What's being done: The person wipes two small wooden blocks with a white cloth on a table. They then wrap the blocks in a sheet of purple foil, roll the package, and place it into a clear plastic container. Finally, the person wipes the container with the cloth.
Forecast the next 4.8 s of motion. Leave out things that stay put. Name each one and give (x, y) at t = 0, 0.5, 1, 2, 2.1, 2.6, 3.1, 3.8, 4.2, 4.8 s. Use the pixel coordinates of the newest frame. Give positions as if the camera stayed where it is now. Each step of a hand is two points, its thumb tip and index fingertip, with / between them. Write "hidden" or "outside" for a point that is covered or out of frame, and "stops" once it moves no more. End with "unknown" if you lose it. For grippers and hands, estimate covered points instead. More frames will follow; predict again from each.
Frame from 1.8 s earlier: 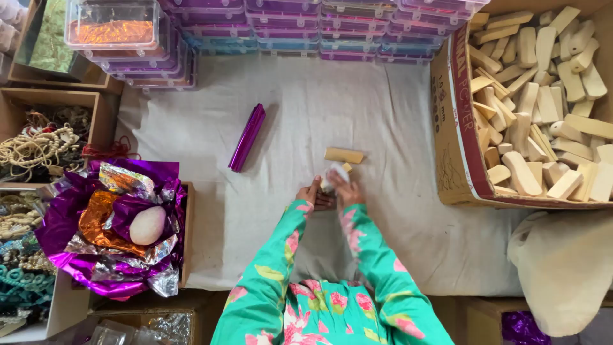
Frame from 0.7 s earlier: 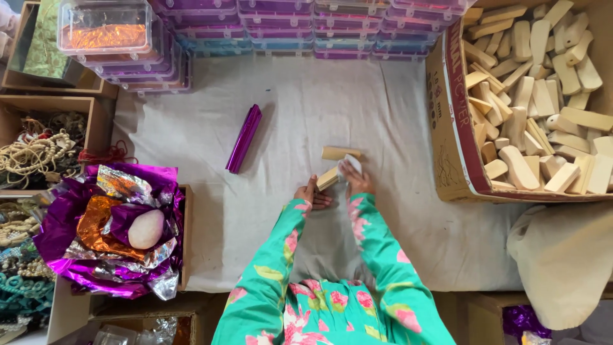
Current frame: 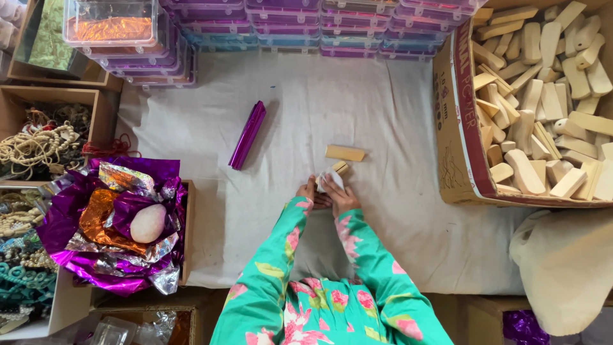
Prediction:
white cloth: (330, 180) (336, 180) (340, 175) (354, 167) (341, 173) (334, 178) (359, 173) (340, 175) (349, 165) (341, 181)
left hand: (311, 174)/(325, 190) (312, 173)/(325, 193) (312, 173)/(324, 192) (312, 173)/(325, 192) (313, 173)/(326, 192) (311, 172)/(325, 191) (318, 172)/(326, 189) (318, 173)/(326, 188) (319, 173)/(325, 188) (329, 190)/(327, 186)
right hand: (335, 196)/(323, 182) (341, 198)/(328, 181) (347, 191)/(330, 175) (356, 183)/(344, 165) (349, 191)/(333, 173) (340, 195)/(326, 179) (357, 194)/(349, 172) (346, 193)/(334, 174) (352, 185)/(340, 165) (347, 200)/(333, 181)

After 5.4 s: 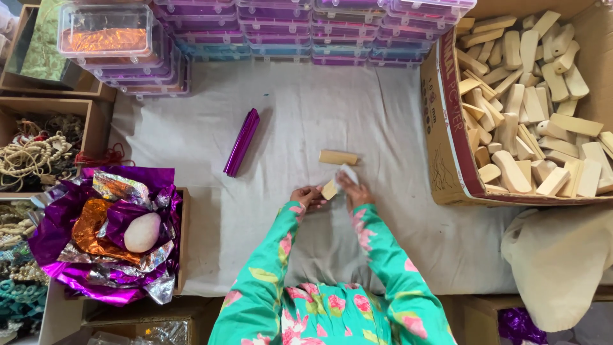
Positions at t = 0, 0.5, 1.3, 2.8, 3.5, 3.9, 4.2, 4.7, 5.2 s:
small wooden block: (334, 185) (334, 187) (342, 190) (345, 185) (331, 185) (335, 181) (325, 188) (326, 184) (320, 187)
white cloth: (347, 175) (342, 177) (357, 165) (334, 190) (341, 180) (331, 184) (339, 177) (354, 170) (349, 171)
left hand: (319, 186)/(322, 190) (319, 186)/(321, 191) (326, 190)/(317, 188) (321, 200)/(321, 187) (326, 201)/(321, 185) (322, 202)/(316, 188) (321, 198)/(316, 188) stops
right hand: (352, 195)/(336, 177) (348, 194)/(332, 179) (358, 181)/(350, 162) (341, 209)/(326, 192) (348, 196)/(334, 179) (340, 205)/(324, 187) (346, 195)/(334, 175) (358, 188)/(348, 167) (352, 190)/(343, 167)

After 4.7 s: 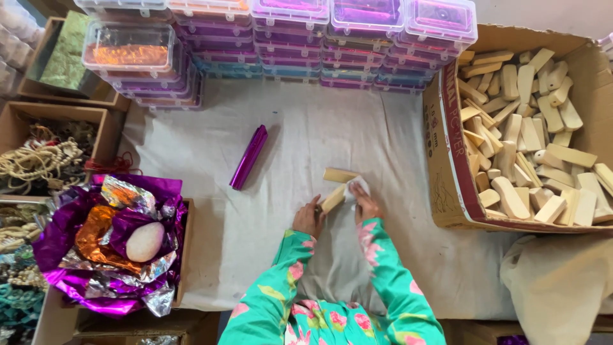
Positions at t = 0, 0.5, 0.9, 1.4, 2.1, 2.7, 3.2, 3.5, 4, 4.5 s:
small wooden block: (333, 198) (331, 203) (333, 205) (336, 204) (299, 182) stops
white cloth: (356, 187) (351, 188) (346, 194) (361, 187) (363, 185) (363, 189) (384, 200) (384, 200) (384, 200) (378, 192)
left hand: (324, 214)/(319, 197) (324, 211)/(320, 201) (329, 217)/(319, 201) (326, 218)/(322, 202) (303, 202)/(288, 188) (332, 181)/(333, 164) (303, 149)/(302, 136) (264, 128)/(264, 119) (316, 179)/(317, 171) (331, 186)/(328, 176)
right hand: (359, 205)/(351, 184) (354, 207)/(345, 184) (352, 213)/(340, 191) (363, 207)/(353, 185) (363, 204)/(356, 186) (363, 203)/(357, 186) (280, 263)/(285, 232) (270, 292)/(270, 285) (321, 213)/(324, 191) (355, 208)/(365, 188)

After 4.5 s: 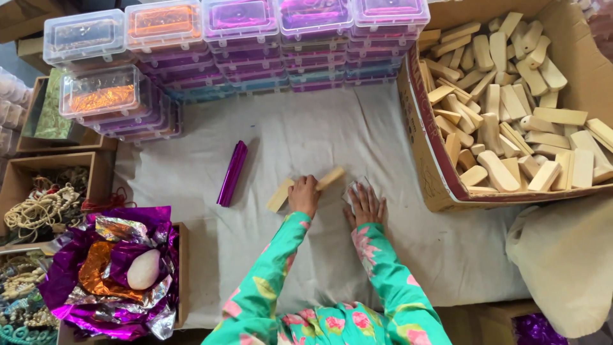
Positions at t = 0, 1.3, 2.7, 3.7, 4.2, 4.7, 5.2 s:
small wooden block: (329, 178) (323, 196) (330, 195) (329, 195) (324, 196) (330, 192) (328, 191)
white cloth: (358, 192) (306, 216) (318, 215) (313, 216) (316, 195) (314, 208) (307, 207)
left hand: (318, 191)/(314, 182) (307, 207)/(312, 205) (312, 205)/(317, 206) (313, 204)/(317, 204) stops
right hand: (346, 210)/(352, 188) (323, 221)/(307, 208) (331, 218)/(317, 209) (328, 216)/(316, 208) (330, 200)/(321, 189) (334, 216)/(317, 202) (324, 214)/(309, 203)

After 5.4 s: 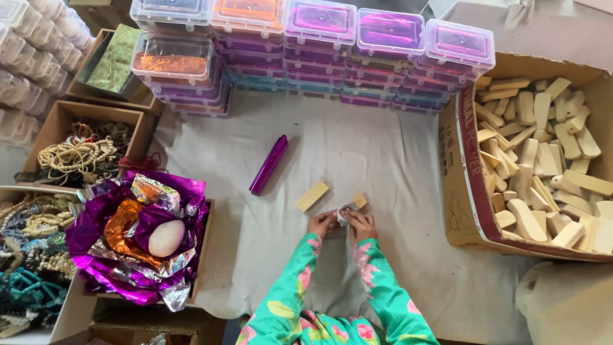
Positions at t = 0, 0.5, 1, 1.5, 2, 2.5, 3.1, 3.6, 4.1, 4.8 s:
white cloth: (345, 214) (344, 212) (344, 214) (342, 214) (347, 212) (354, 205) (358, 202) (359, 199) (355, 204) (344, 214)
right hand: (353, 226)/(341, 211) (353, 226)/(343, 209) (355, 225)/(343, 209) (352, 226)/(340, 211) (355, 223)/(342, 212) (360, 222)/(345, 208) (364, 216)/(352, 201) (363, 214)/(354, 199) (360, 218)/(353, 202) (352, 226)/(340, 212)

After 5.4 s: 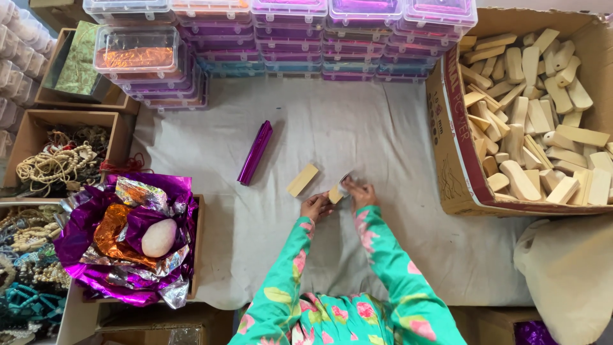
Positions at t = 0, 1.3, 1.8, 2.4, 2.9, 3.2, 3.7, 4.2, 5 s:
white cloth: (349, 183) (337, 194) (344, 188) (361, 183) (354, 188) (334, 201) (336, 204) (338, 201) (328, 201)
left hand: (325, 194)/(329, 193) (325, 195)/(328, 195) (325, 194)/(328, 194) (336, 210)/(328, 198) (335, 214)/(330, 200) (333, 214)/(328, 200) (335, 216)/(328, 199) (334, 214)/(329, 199) (330, 210)/(323, 198)
right hand: (353, 198)/(340, 185) (347, 206)/(335, 191) (349, 204)/(337, 188) (368, 200)/(359, 182) (359, 203)/(349, 185) (347, 212)/(333, 201) (345, 218)/(335, 203) (347, 217)/(337, 200) (344, 211)/(329, 204)

